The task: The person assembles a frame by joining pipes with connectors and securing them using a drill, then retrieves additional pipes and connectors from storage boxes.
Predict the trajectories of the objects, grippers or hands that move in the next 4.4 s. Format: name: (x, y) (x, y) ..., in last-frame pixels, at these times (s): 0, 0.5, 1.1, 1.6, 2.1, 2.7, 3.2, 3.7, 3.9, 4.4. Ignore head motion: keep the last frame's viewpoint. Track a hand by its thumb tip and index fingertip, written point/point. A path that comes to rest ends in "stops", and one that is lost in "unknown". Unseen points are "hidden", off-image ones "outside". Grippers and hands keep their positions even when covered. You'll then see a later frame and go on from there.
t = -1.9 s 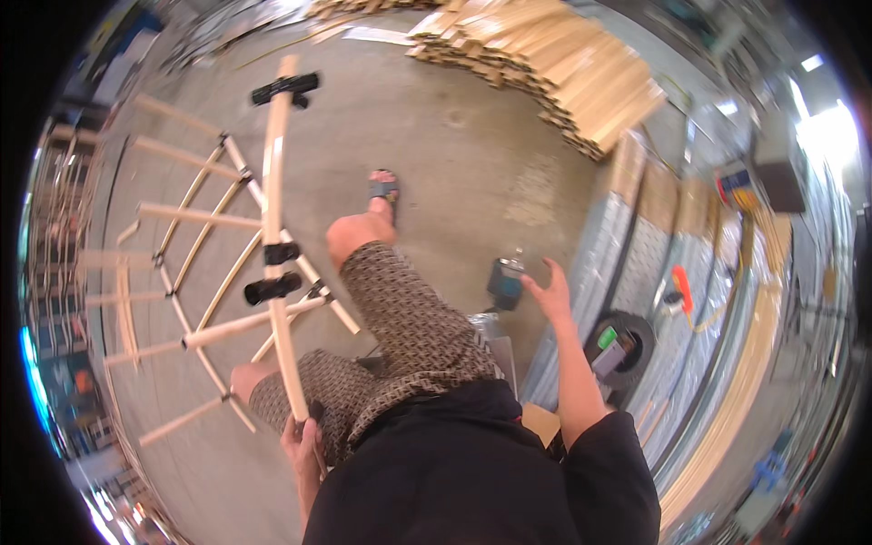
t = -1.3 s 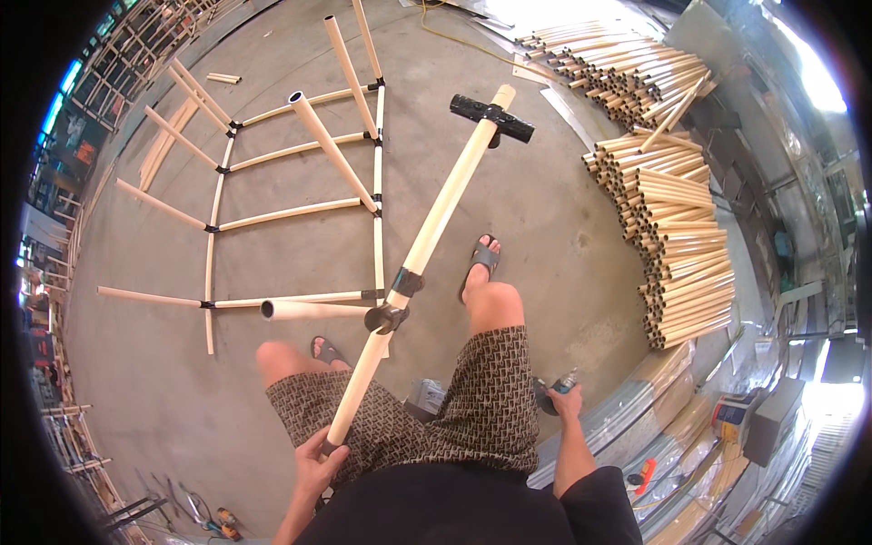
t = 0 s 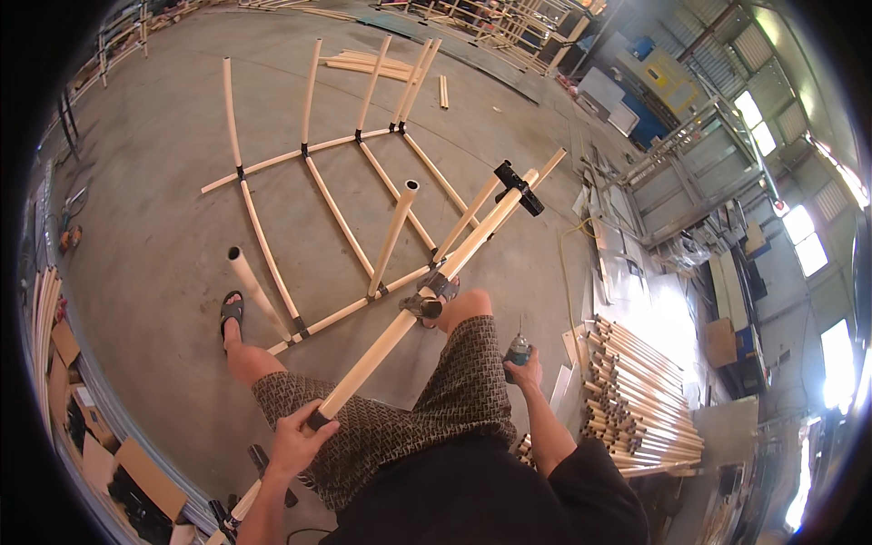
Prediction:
teal cordless drill: (516, 356) (502, 311) (486, 293) (490, 293) (494, 293) (483, 245) (456, 274) (430, 304) stops
long beige pipe with black connectors: (357, 377) (419, 357) (464, 331) (466, 283) (471, 269) (466, 265) (456, 280) (459, 245) (459, 222) (464, 178)
left hand: (338, 426)/(327, 405) (416, 405)/(396, 391) (479, 373)/(453, 369) (476, 310)/(450, 302) (472, 302)/(456, 281) (466, 301)/(448, 281) (455, 318)/(436, 297) (449, 285)/(436, 261) (449, 255)/(435, 231) (442, 207)/(432, 183)
right hand: (505, 366)/(532, 347) (495, 317)/(512, 308) (486, 305)/(496, 289) (486, 298)/(491, 289) (498, 301)/(505, 294) (494, 240)/(475, 226) (412, 316)/(400, 301) (529, 229)/(515, 224) (600, 148)/(596, 146) (552, 134)/(554, 131)

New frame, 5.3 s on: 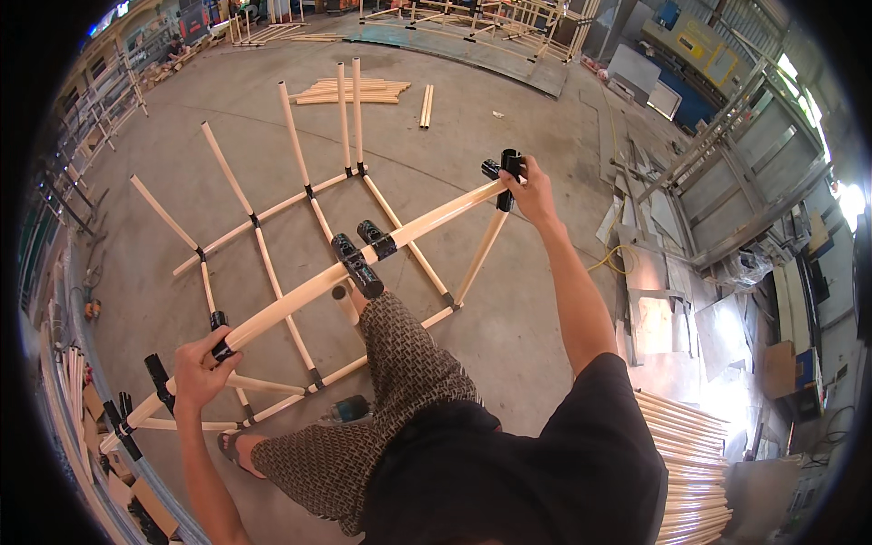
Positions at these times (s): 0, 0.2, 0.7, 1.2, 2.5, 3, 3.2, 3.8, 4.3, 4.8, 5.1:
long beige pipe with black connectors: (272, 315) (277, 312) (265, 303) (271, 314) (260, 324) (258, 324) (257, 322) (257, 324) (249, 328) stops
left hand: (238, 358)/(227, 331) (238, 359)/(229, 330) (225, 347)/(217, 318) (231, 358)/(225, 331) (234, 358)/(224, 327) (235, 357)/(226, 329) (234, 354)/(224, 328) (225, 357)/(216, 330) (224, 357)/(215, 332) (221, 348)/(212, 321) (224, 349)/(217, 322)
right hand: (501, 171)/(515, 162) (503, 169)/(514, 166) (509, 176)/(520, 171) (506, 205)/(548, 176) (426, 278)/(429, 263) (371, 289)/(375, 279) (361, 287)/(374, 285) (346, 300)/(370, 297) (349, 307)/(363, 290) (340, 290)/(354, 283) (341, 290)/(354, 285)

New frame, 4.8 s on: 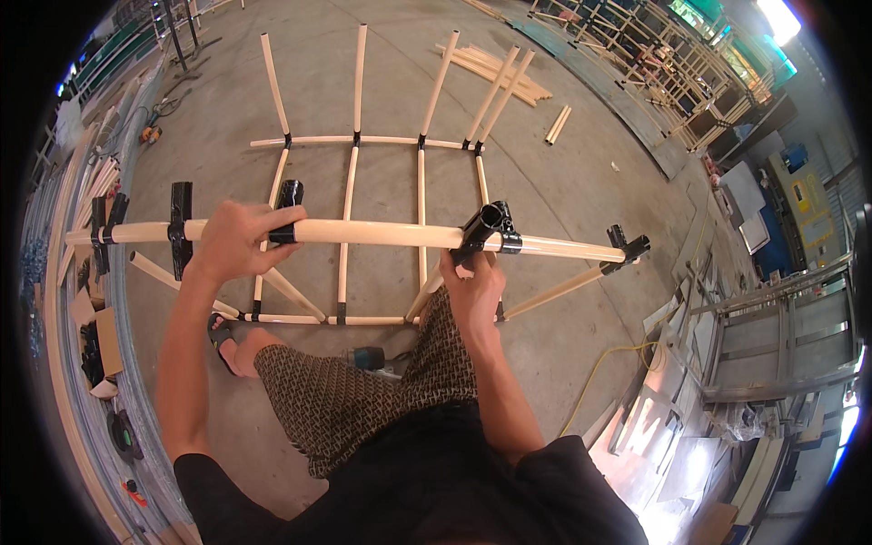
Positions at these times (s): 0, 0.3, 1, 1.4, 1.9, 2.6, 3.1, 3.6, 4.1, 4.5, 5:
left hand: (293, 244)/(301, 212) (293, 247)/(303, 215) (304, 254)/(307, 224) (278, 247)/(275, 205) (202, 264)/(184, 255) (230, 250)/(206, 243) (231, 252)/(212, 247) (250, 248)/(234, 242) (242, 243)/(229, 242) (249, 260)/(236, 249) (266, 245)/(242, 236)
right hand: (444, 254)/(459, 254) (443, 254)/(457, 256) (386, 272)/(396, 249) (374, 245)/(373, 229) (372, 246)/(371, 229) (368, 245)/(367, 230) (367, 245)/(367, 229) (368, 242)/(368, 225) stops

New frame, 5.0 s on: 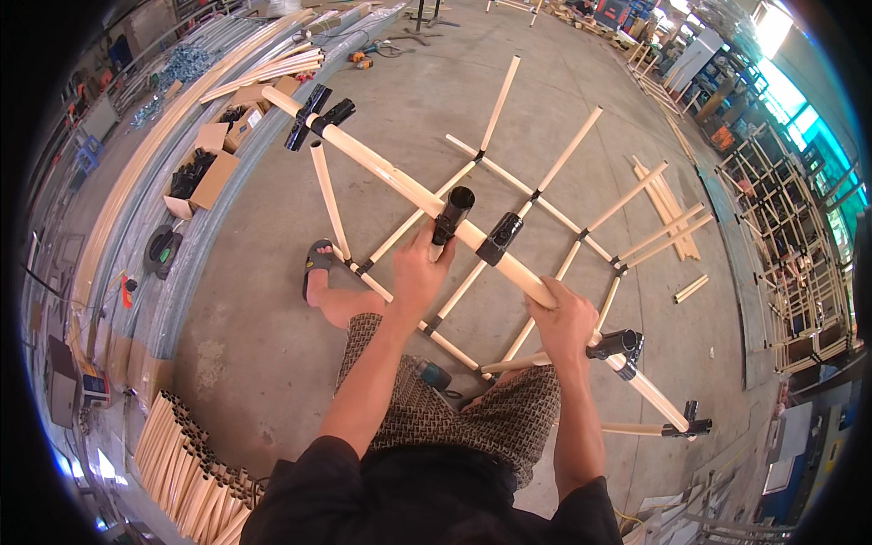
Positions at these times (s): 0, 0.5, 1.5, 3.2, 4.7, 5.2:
long beige pipe with black connectors: (507, 264) (506, 263) (489, 243) (492, 247) (492, 247) (490, 254)
left hand: (452, 239)/(439, 218) (449, 241)/(436, 222) (324, 156)/(317, 147) (328, 139)/(320, 142) (333, 144)/(324, 141) (332, 151)/(324, 148)

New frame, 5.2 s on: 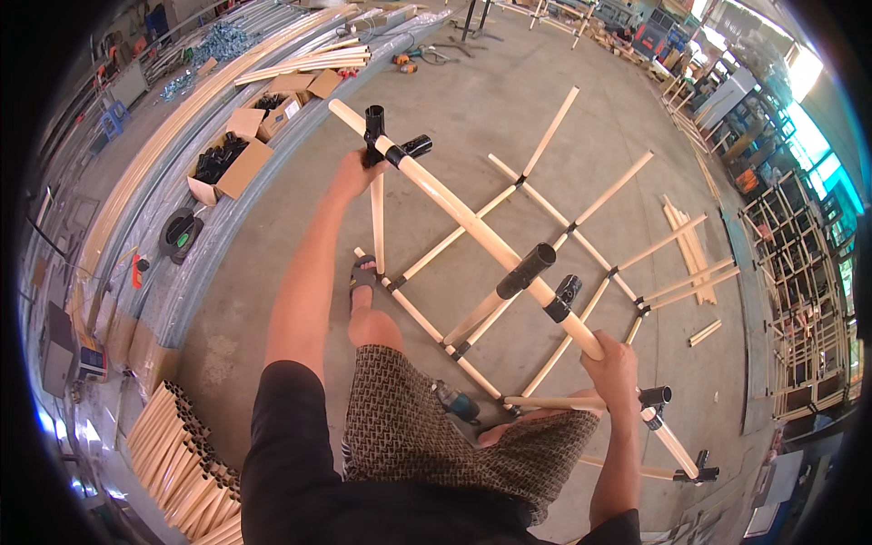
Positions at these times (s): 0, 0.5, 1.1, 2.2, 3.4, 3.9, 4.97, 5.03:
teal cordless drill: (459, 405) (459, 405) (459, 405) (459, 405) (459, 405) (438, 384) (625, 528) (615, 523)
long beige pipe with black connectors: (548, 298) (543, 298) (552, 296) (550, 296) (543, 309) (536, 309) (555, 279) (555, 278)
left hand: (387, 162)/(377, 157) (371, 155)/(361, 147) (469, 175)/(434, 189) (459, 170)/(437, 181) (483, 269)/(486, 241) (464, 252)/(473, 228) (461, 246)/(491, 206) (462, 245)/(497, 207)
right hand: (586, 351)/(592, 338) (586, 353)/(588, 343) (589, 355)/(593, 342) (604, 321)/(598, 347) (472, 370)/(488, 365) (438, 396)/(448, 386) (622, 541)/(649, 540) (607, 532)/(632, 530)

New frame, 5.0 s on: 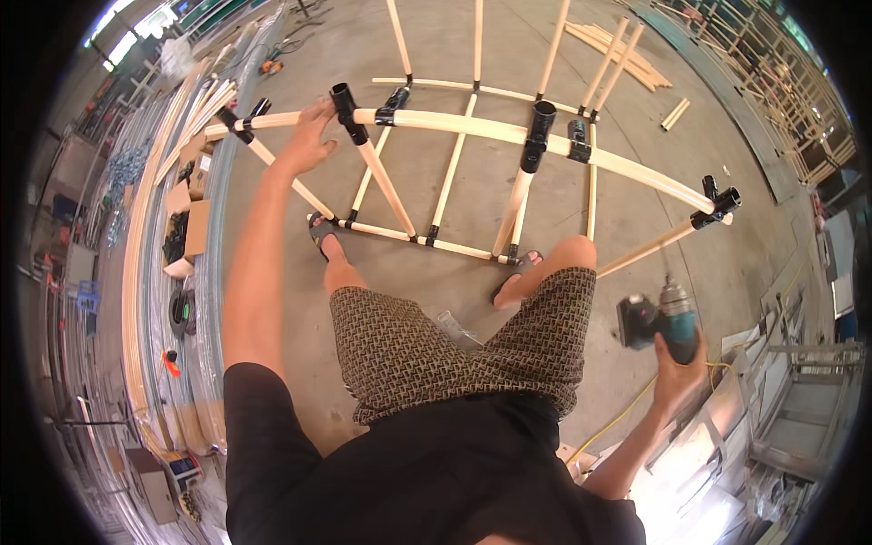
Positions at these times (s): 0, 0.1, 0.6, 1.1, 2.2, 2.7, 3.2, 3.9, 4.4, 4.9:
teal cordless drill: (665, 319) (657, 320) (586, 330) (575, 346) (575, 369) (578, 369) (589, 371) (578, 364) (577, 364) (580, 372)
long beige pipe with black connectors: (425, 120) (421, 119) (406, 123) (395, 121) (482, 237) (527, 236) (432, 181) (528, 180) (547, 201) (507, 283)
left hand: (329, 149)/(330, 108) (328, 147)/(332, 105) (343, 146)/(330, 136) (347, 133)/(332, 142) (304, 165)/(298, 160) (334, 164)/(323, 163) (361, 163)/(349, 161) (349, 160)/(335, 161) (337, 161)/(327, 163) (316, 173)/(307, 169)
right hand: (668, 335)/(704, 323) (651, 334)/(682, 322) (582, 339)/(602, 329) (567, 356)/(587, 348) (567, 374)/(588, 364) (573, 375)/(594, 367) (581, 376)/(601, 368) (576, 376)/(596, 367) stops

